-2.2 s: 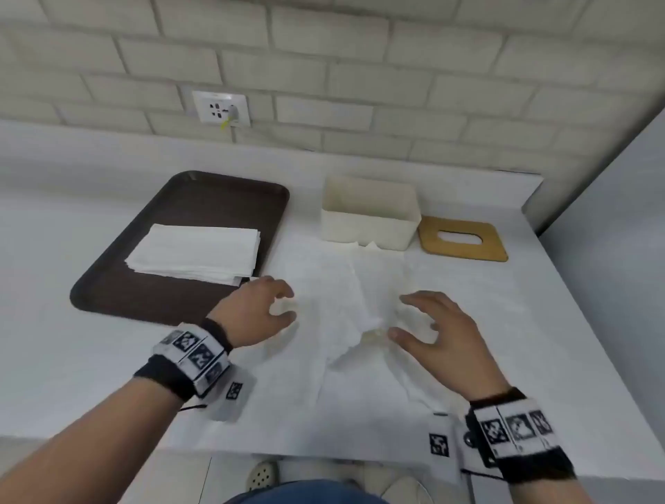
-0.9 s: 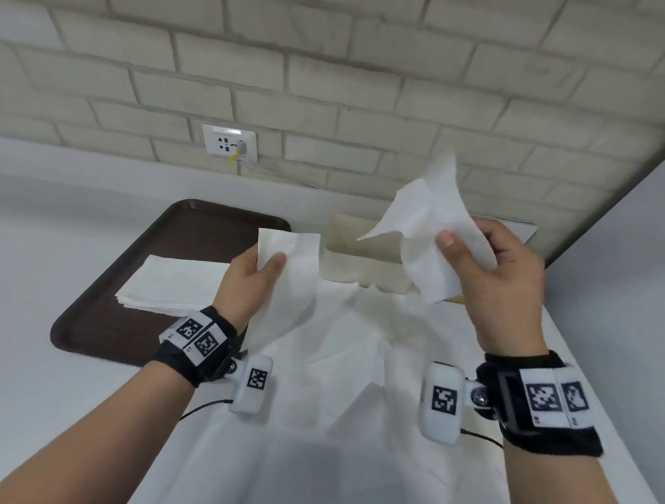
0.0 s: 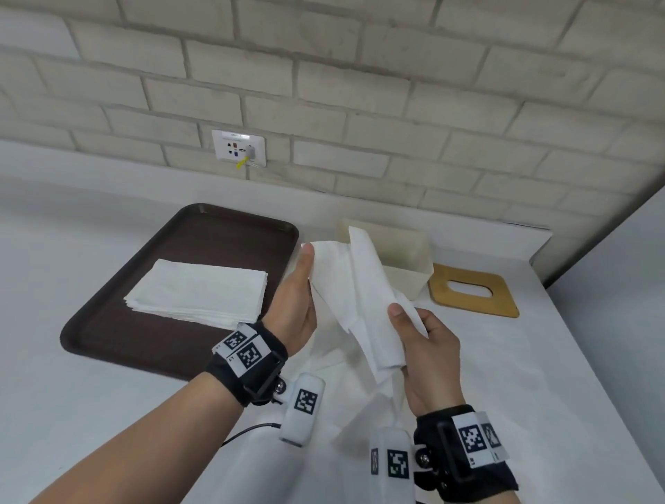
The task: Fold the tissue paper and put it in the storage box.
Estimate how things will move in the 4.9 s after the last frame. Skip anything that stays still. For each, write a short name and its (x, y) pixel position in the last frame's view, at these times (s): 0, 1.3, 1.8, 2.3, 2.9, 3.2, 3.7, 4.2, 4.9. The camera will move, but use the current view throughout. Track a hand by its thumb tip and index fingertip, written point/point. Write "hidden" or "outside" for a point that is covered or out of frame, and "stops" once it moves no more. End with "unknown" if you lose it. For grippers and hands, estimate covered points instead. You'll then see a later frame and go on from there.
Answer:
stack of white tissues: (330, 279) (329, 291) (333, 268) (338, 291) (336, 298) (323, 302) (325, 263) (319, 304) (358, 329)
white tissue sheet: (374, 301) (393, 321) (452, 283) (386, 305) (392, 298) (374, 300) (308, 335) (339, 303) hidden
left hand: (313, 251)/(342, 256) (327, 264)/(324, 257) (318, 240)/(315, 239) (345, 256)/(348, 271) (333, 273)/(333, 289) (321, 272)/(328, 284) (320, 280)/(323, 272) (312, 261)/(333, 272) (355, 288)/(361, 289)
right hand: (392, 306)/(390, 307) (378, 320)/(378, 310) (429, 276)/(446, 264) (361, 279)/(376, 271) (402, 266)/(379, 297) (347, 287)/(367, 286) (325, 315)/(324, 290) (349, 294)/(360, 290) (373, 334)/(370, 328)

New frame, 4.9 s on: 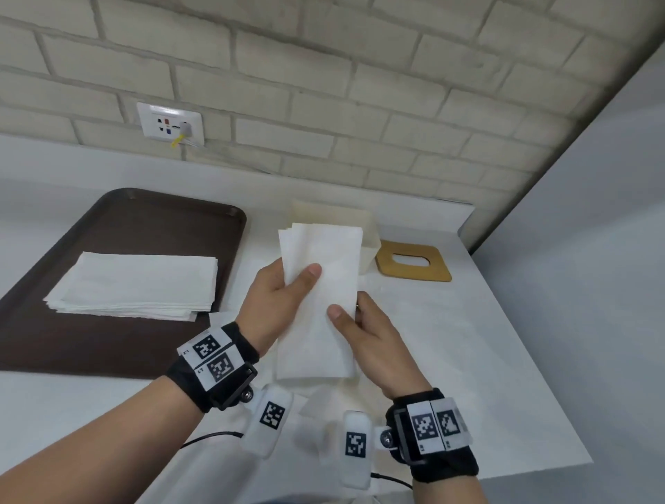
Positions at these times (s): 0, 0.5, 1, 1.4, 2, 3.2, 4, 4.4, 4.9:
stack of white tissues: (320, 301) (293, 302) (271, 289) (316, 283) (320, 310) (231, 284) (256, 264) (297, 250) (315, 277)
white tissue sheet: hidden (392, 340) (423, 273) (339, 336) hidden hidden hidden hidden hidden
loose white tissue sheets: hidden hidden hidden hidden hidden (342, 379) (359, 254) (418, 212) (348, 278)
left hand: (316, 263)/(321, 264) (285, 266)/(290, 265) (258, 252)/(264, 252) (304, 264)/(312, 270) (318, 291)/(315, 276) (223, 274)/(214, 258) (246, 258)/(249, 256) (287, 241)/(292, 238) (317, 278)/(324, 256)
right hand: (335, 304)/(331, 299) (414, 343)/(403, 315) (443, 267)/(437, 252) (344, 298)/(349, 269) (342, 289)/(339, 268) (348, 336)/(347, 333) (399, 222)/(409, 215) (443, 174)/(456, 162) (365, 239)/(365, 235)

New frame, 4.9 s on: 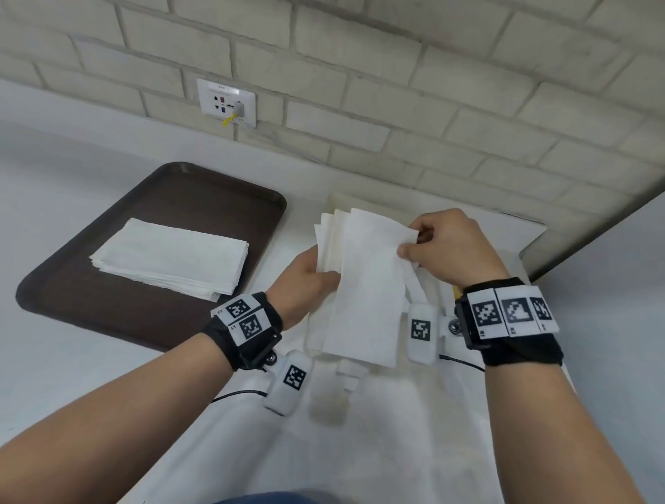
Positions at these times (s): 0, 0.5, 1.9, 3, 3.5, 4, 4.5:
stack of white tissues: (338, 281) (336, 290) (349, 301) (343, 289) (353, 271) (363, 251) (370, 269)
loose white tissue sheets: (374, 289) (388, 302) (435, 212) (451, 315) (388, 280) (393, 310) (395, 288)
left hand: (340, 283)/(353, 259) (331, 282)/(347, 271) (339, 267)/(343, 266) (345, 276)/(338, 263) (362, 282)/(369, 273) (344, 242)/(347, 233) (378, 273)/(373, 250)
right hand: (400, 249)/(401, 243) (420, 262)/(426, 258) (551, 217)/(587, 203) (467, 283)/(477, 270) (480, 250)/(496, 248) (404, 247)/(418, 243) (388, 232)/(397, 227)

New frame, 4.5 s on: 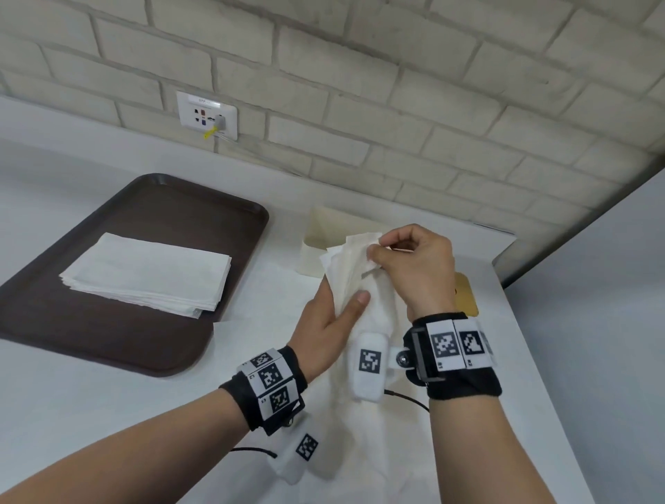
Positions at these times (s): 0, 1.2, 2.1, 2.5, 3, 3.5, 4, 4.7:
stack of white tissues: (355, 283) (352, 300) (352, 297) (417, 290) (475, 331) (473, 327) (480, 328) (455, 304)
loose white tissue sheets: (380, 301) (441, 331) hidden hidden hidden hidden hidden hidden
left hand: (364, 287)/(357, 264) (327, 263)/(346, 264) (345, 279)/(345, 267) (409, 290)/(409, 277) (471, 332)/(469, 310) (464, 321)/(461, 298) (464, 312)/(467, 298) (442, 291)/(445, 285)
right hand: (373, 247)/(380, 243) (437, 339)/(459, 274) (367, 293)/(383, 267) (412, 314)/(434, 282) (465, 347)/(491, 330) (469, 342)/(489, 329) (476, 340)/(495, 330) (464, 355)/(457, 331)

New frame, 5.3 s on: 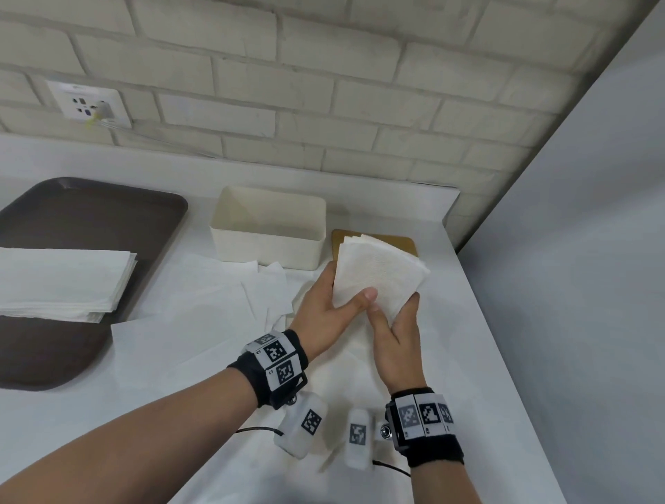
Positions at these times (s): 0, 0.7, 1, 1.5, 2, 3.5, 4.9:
stack of white tissues: (378, 277) (379, 285) (379, 282) (385, 292) (399, 304) (388, 277) (312, 242)
left hand: (371, 286)/(361, 261) (365, 282)/(368, 268) (365, 276)/(370, 264) (385, 299)/(372, 270) (386, 302)/(384, 299) (385, 288)/(380, 272) (229, 355)/(239, 343)
right hand: (374, 301)/(388, 282) (385, 294)/(400, 276) (384, 298)/(388, 281) (383, 309)/(398, 290) (406, 306)/(463, 244) (393, 293)/(402, 274) (340, 238)/(339, 235)

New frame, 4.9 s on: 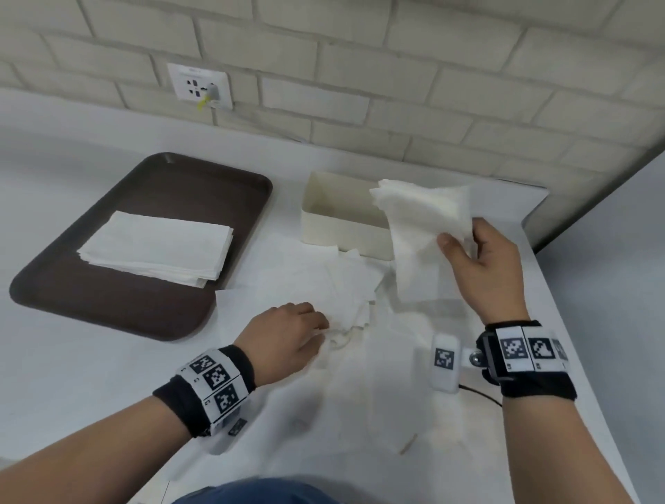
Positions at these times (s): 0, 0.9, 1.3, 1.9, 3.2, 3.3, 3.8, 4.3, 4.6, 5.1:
stack of white tissues: (426, 237) (346, 205) (338, 207) (344, 215) (350, 217) (350, 217) (350, 217) (350, 217) hidden hidden
small bunch of white tissues: (291, 301) (309, 255) (311, 264) (314, 268) (289, 275) (289, 256) (252, 231) (184, 233) (185, 217) (208, 210)
pair of white tissue sheets: hidden hidden hidden hidden (325, 364) (325, 364) (330, 336) (301, 304) (315, 265) (297, 236)
left hand: (322, 333)/(328, 322) (280, 228)/(290, 247) (281, 234)/(284, 257) (296, 245)/(286, 262) (282, 235)/(284, 224) (276, 226)/(271, 204) (219, 182)/(222, 175) (169, 186)/(163, 167) (169, 186)/(143, 163) (190, 173)/(190, 168)
right hand: (444, 235)/(445, 231) (363, 200)/(361, 194) (355, 202)/(350, 197) (375, 215)/(363, 207) (371, 378)/(337, 347) (367, 358)/(345, 348) (351, 328)/(332, 316) (327, 291)/(308, 291) (341, 274)/(332, 257) (345, 262)/(365, 250)

